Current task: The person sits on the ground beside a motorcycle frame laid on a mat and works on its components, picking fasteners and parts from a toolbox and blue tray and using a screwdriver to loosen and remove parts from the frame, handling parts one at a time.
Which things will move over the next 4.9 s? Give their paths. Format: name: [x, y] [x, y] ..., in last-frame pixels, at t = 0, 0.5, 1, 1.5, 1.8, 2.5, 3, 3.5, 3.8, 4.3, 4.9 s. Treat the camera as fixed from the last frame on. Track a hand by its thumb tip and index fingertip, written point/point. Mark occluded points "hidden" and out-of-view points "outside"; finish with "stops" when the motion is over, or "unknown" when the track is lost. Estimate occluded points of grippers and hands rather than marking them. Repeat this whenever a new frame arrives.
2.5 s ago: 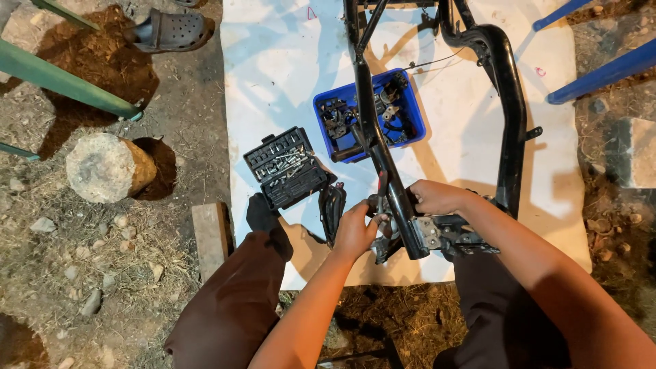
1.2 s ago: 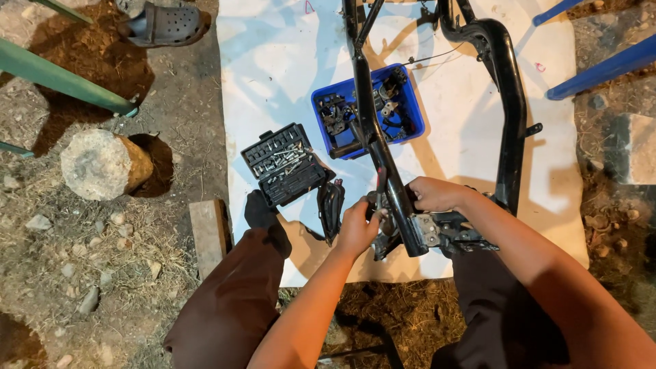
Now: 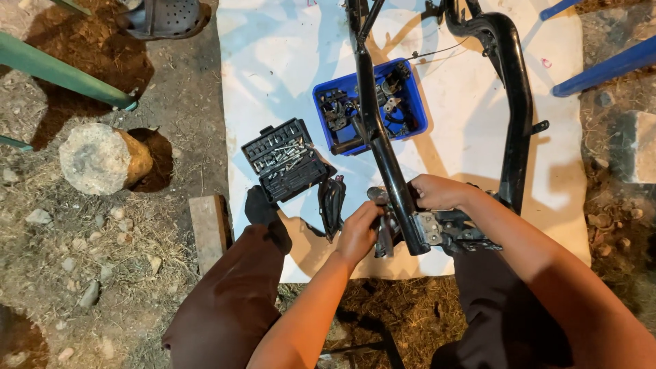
ratchet wrench with red and black handle: [385, 232] [370, 187] [381, 231] [381, 186] [372, 189] [393, 215] [385, 215] [368, 193] [376, 203] [390, 210] [372, 193]
left hand: [379, 224]/[381, 212] [378, 197]/[377, 205] [382, 225]/[382, 215] [386, 203]/[382, 198] [379, 198]/[376, 205] [387, 217]/[388, 209] [380, 193]/[382, 209] [371, 204]/[370, 200] [380, 207]/[378, 200] [386, 213]/[386, 203] [377, 195]/[376, 205]

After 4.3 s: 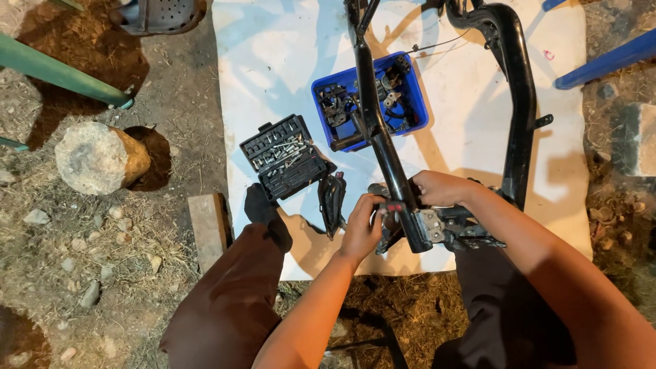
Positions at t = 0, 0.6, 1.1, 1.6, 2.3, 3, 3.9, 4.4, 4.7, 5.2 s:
ratchet wrench with red and black handle: [387, 208] [370, 190] [370, 182] [379, 199] [375, 209] [376, 185] [373, 181] [378, 180] [371, 178] [371, 184]
left hand: [384, 211]/[384, 202] [375, 193]/[374, 202] [375, 202]/[374, 198] [382, 207]/[378, 201] [379, 190]/[384, 203] [383, 198]/[381, 191] [383, 196]/[378, 192] [380, 195]/[378, 190] [381, 189]/[379, 188] [378, 194]/[385, 196]

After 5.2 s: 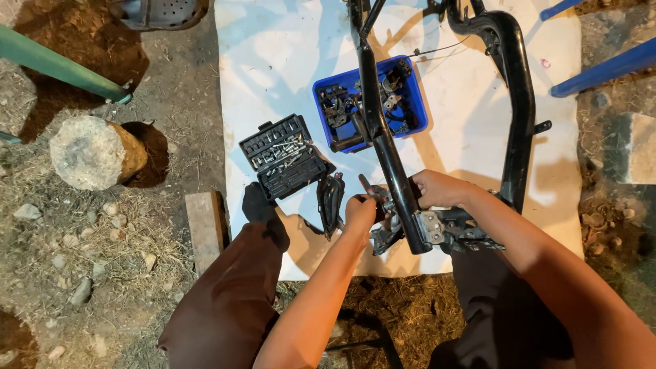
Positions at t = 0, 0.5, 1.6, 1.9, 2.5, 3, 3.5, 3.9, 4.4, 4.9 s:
ratchet wrench with red and black handle: [368, 189] [367, 183] [388, 191] [387, 190] [390, 191] [387, 191] [389, 189] [382, 193] stops
left hand: [375, 199]/[381, 200] [373, 195]/[376, 196] [395, 196]/[387, 211] [395, 196]/[386, 206] [396, 194]/[393, 203] [396, 199]/[394, 203] [395, 195]/[396, 209] [389, 198]/[389, 201] stops
right hand: [411, 209]/[401, 200] [408, 208]/[399, 191] [410, 201]/[397, 196] [412, 202]/[403, 192] [415, 199]/[408, 188] [423, 181]/[420, 177] [466, 143]/[459, 141] [418, 211]/[435, 202] [437, 203]/[450, 205] [438, 203]/[451, 208]

